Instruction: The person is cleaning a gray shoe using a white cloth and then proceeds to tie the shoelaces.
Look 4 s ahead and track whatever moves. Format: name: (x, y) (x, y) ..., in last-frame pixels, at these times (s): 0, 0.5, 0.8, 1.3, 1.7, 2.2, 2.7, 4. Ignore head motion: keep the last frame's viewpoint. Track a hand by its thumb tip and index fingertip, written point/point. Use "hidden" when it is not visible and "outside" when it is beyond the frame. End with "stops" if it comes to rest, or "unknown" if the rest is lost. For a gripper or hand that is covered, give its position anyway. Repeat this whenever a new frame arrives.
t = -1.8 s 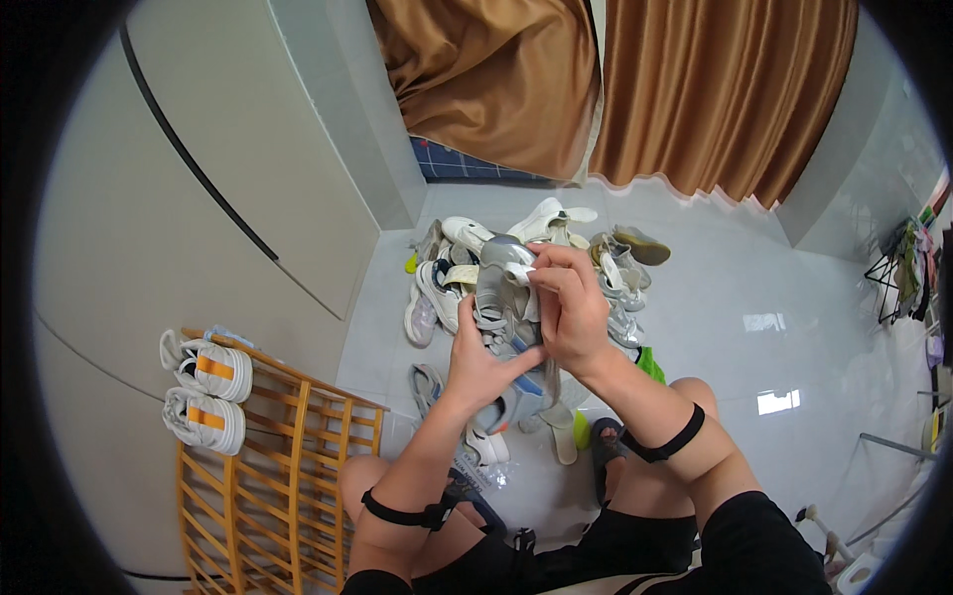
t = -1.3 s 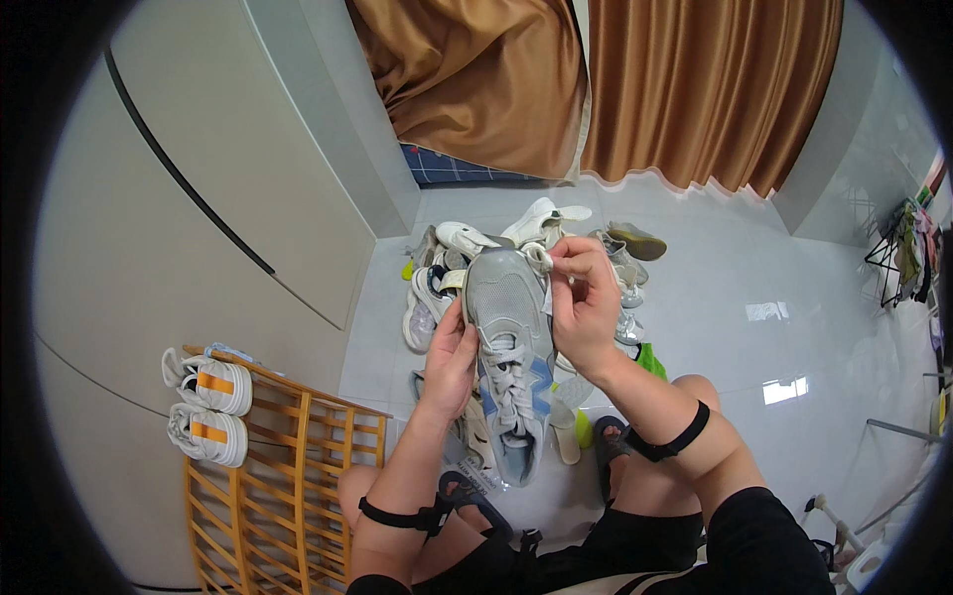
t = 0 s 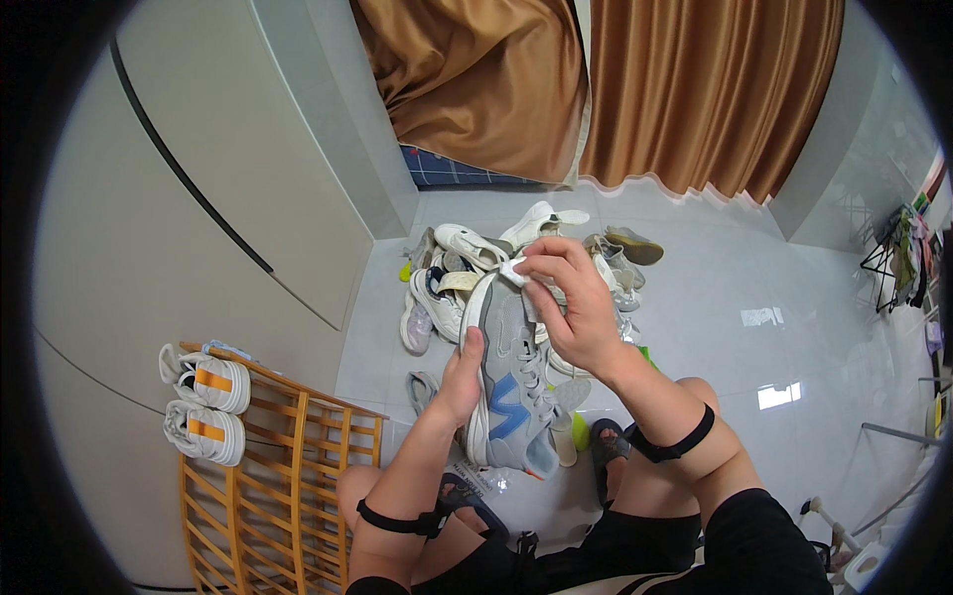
gray sneaker with blue logo: (511, 375) (511, 371) (508, 381) (501, 370) (496, 367) (494, 368) (478, 346) (471, 335)
white cloth: (514, 272) (532, 259) (496, 292) (495, 290) (497, 307) (511, 286) (461, 354) (474, 306)
left hand: (470, 325)/(500, 321) (475, 322)/(502, 317) (469, 320)/(503, 313) (456, 310)/(496, 306) (448, 310)/(486, 304) (452, 303)/(495, 300) (425, 297)/(483, 300) (445, 310)/(476, 301)
right hand: (533, 284)/(526, 271) (539, 280)/(532, 267) (513, 320)/(498, 311) (516, 316)/(503, 303) (512, 320)/(500, 304) (526, 303)/(516, 291) (496, 381)/(473, 377) (502, 337)/(486, 323)

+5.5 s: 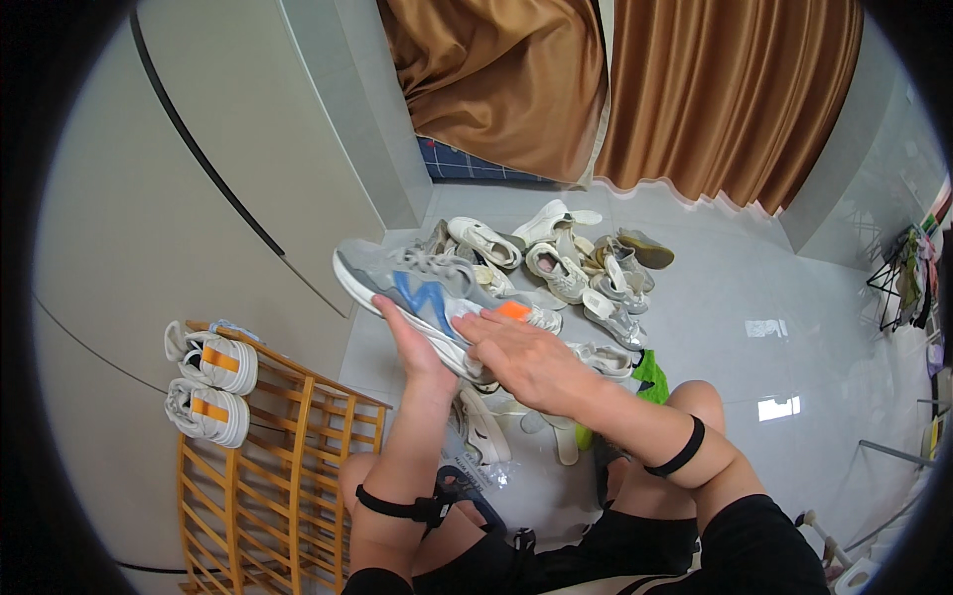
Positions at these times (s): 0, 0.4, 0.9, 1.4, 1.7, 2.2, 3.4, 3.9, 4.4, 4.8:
gray sneaker with blue logo: (424, 302) (431, 299) (444, 292) (474, 295) (519, 339) (516, 349) (491, 345) (493, 356) (491, 364) (443, 356)
white cloth: (465, 324) (470, 320) (471, 337) (490, 327) (523, 249) (518, 244) (506, 241) (499, 260) (495, 257) (465, 318)
left hand: (371, 298)/(417, 271) (380, 299)/(426, 272) (406, 287)/(464, 279) (453, 292)/(501, 286) (481, 296)/(523, 300) (483, 301)/(521, 312) (464, 322)/(505, 320) (438, 301)/(512, 309) (436, 299)/(521, 312) (392, 296)/(471, 290)
right hand: (489, 360)/(474, 341) (493, 364)/(475, 337) (488, 365)/(483, 347) (504, 337)/(501, 319) (537, 296)/(525, 279) (537, 293)/(536, 275) (540, 295)/(513, 270) (541, 295)/(518, 269) (524, 308)/(502, 279) (499, 352)/(472, 331)

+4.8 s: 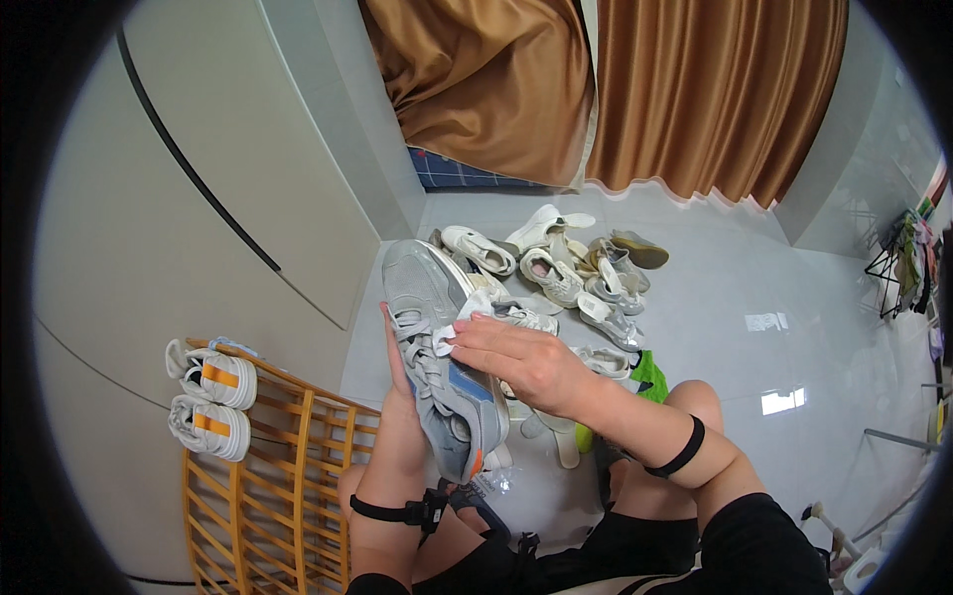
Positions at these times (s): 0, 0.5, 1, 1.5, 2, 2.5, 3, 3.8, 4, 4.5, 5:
gray sneaker with blue logo: (441, 364) (444, 369) (444, 353) (470, 334) (473, 317) (478, 308) (469, 304) (460, 311) (461, 313) (451, 307) (454, 307)
white cloth: (457, 327) (450, 336) (444, 349) (469, 301) (472, 289) (443, 360) (458, 335) (484, 297) (478, 304) (452, 332) (433, 366)
left hand: (388, 308)/(466, 299) (409, 320)/(466, 306) (440, 337)/(480, 324) (421, 299)/(464, 291) (438, 329)/(458, 298) (430, 330)/(465, 312) (420, 324)/(455, 301) (416, 324)/(457, 295) (416, 323)/(455, 297) (408, 321)/(439, 297) (417, 323)/(449, 304)
right hand: (492, 360)/(465, 340) (489, 373)/(455, 353) (490, 379)/(459, 358) (497, 330)/(480, 308) (511, 320)/(488, 298) (486, 374)/(459, 357) (504, 356)/(482, 339) (517, 321)/(494, 292) (514, 326)/(494, 305) (491, 353)/(468, 336) (480, 375)/(456, 359)

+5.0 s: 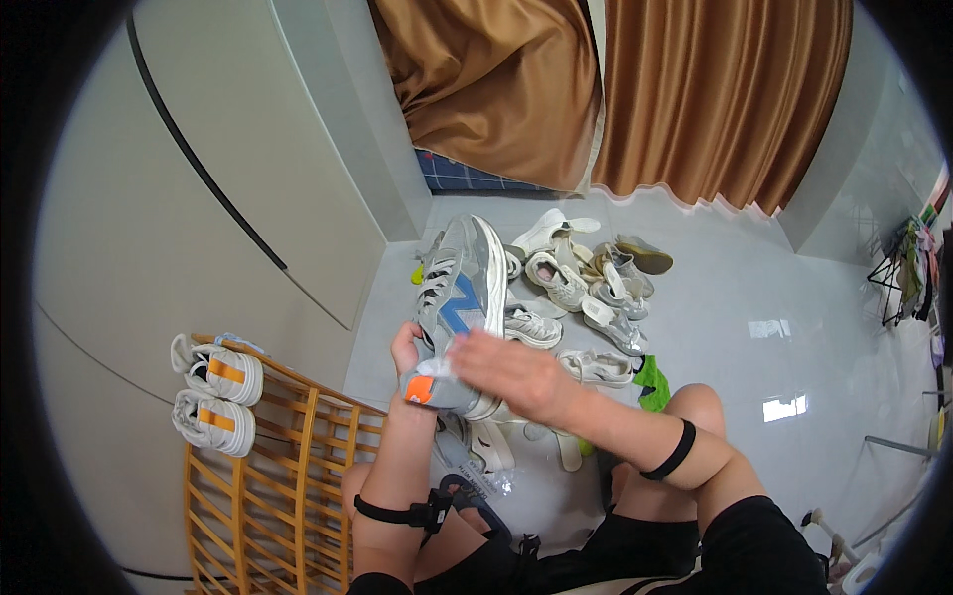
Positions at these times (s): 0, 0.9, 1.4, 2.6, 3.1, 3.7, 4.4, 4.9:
gray sneaker with blue logo: (457, 309) (470, 317) (451, 310) (470, 321) (431, 306) (219, 397) (195, 470) (200, 477)
white cloth: (438, 367) (479, 301) (454, 373) (463, 331) (487, 342) hidden hidden hidden
left hand: (421, 325)/(452, 306) (425, 321)/(458, 302) (412, 324)/(451, 303) (431, 329)/(461, 315) (390, 313)/(417, 293) (236, 445)/(218, 404) (217, 486)/(206, 476) (228, 489)/(216, 484)
right hand: (484, 377)/(461, 361) (520, 327)/(496, 308) (494, 371)/(469, 356) (505, 355)/(478, 341) (487, 373)/(485, 317) (325, 489)/(291, 395) (246, 505)/(217, 453) (248, 497)/(226, 454)

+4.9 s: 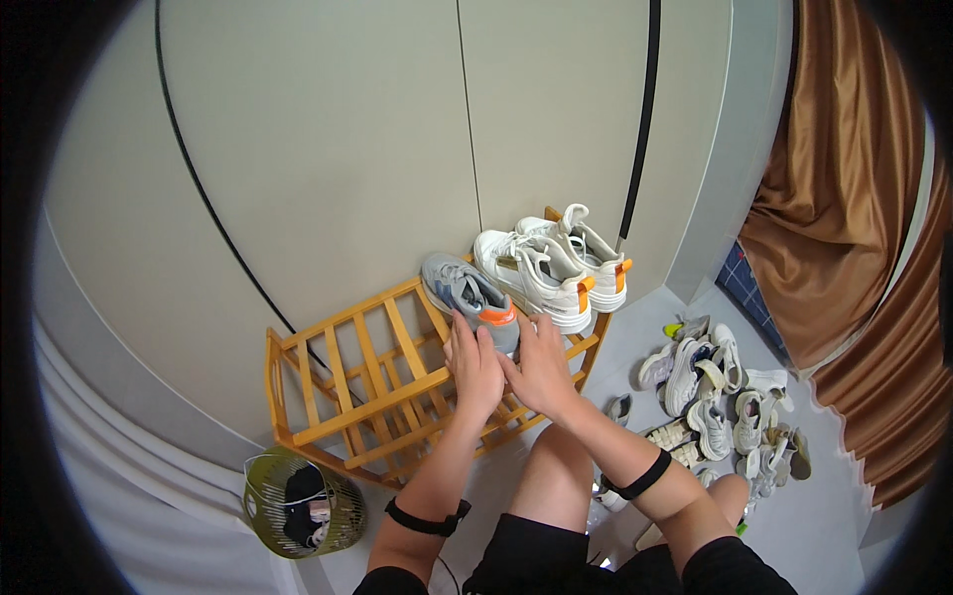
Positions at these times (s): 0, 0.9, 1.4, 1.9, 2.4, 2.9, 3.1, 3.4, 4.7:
gray sneaker with blue logo: (469, 299) (493, 319) stops
white cloth: hidden (745, 392) (656, 462) (613, 490) (607, 540) (610, 524) (630, 482) hidden hidden
gray sneaker with blue logo: (619, 408) (619, 408) (619, 408) (619, 408) (632, 424) (648, 411) (657, 403) (688, 414) (765, 460)
left hand: (481, 332)/(455, 314) (771, 396)/(767, 350) (636, 442)/(629, 445) (603, 445)/(607, 419) (608, 426)/(600, 426) (617, 391)/(612, 400) (620, 385)/(625, 393) (646, 403)/(655, 413) (727, 463)/(728, 458)
right hand: (498, 356)/(520, 312) (758, 386)/(747, 370) (671, 451)/(660, 452) (620, 490)/(616, 488) (609, 538)/(611, 537) (609, 521)/(612, 522) (629, 487)/(637, 486) (630, 455)/(646, 443) (744, 465)/(753, 455)

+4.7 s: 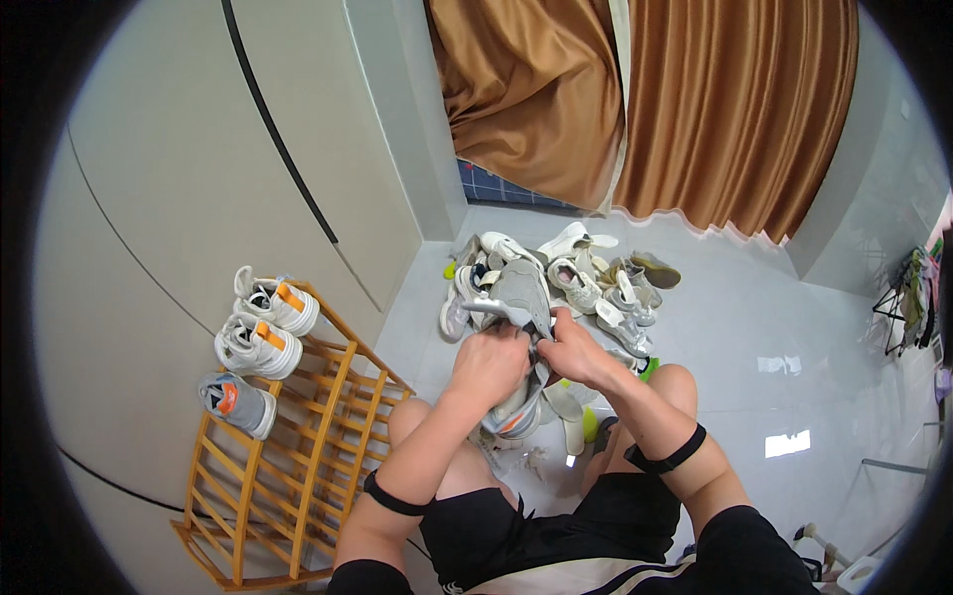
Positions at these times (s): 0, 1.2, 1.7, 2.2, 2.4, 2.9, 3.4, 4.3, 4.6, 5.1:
gray sneaker with blue logo: (518, 339) (520, 347) (526, 368) (508, 348) (508, 348) (517, 368) (529, 420) (534, 427) stops
gray shoelace: hidden hidden (474, 371) (472, 374) (462, 377) (490, 389) (506, 427) (510, 433) (519, 416) (465, 403)
left hand: (520, 355)/(518, 351) (497, 385)/(482, 343) (492, 365)/(489, 363) (478, 360)/(478, 358) (472, 361)/(470, 355) (493, 399)/(488, 378) (499, 440)/(497, 430) (508, 438)/(505, 420) (515, 431)/(513, 398) (453, 398)/(464, 378)
right hand: (541, 344)/(553, 325) (555, 342)/(561, 300) (547, 360)/(531, 335) (541, 372)/(517, 337) (552, 366)/(526, 340) (539, 393)/(520, 383) (553, 422)/(541, 402) (542, 427)/(530, 404) (549, 386)/(543, 368) (634, 335)/(625, 320)

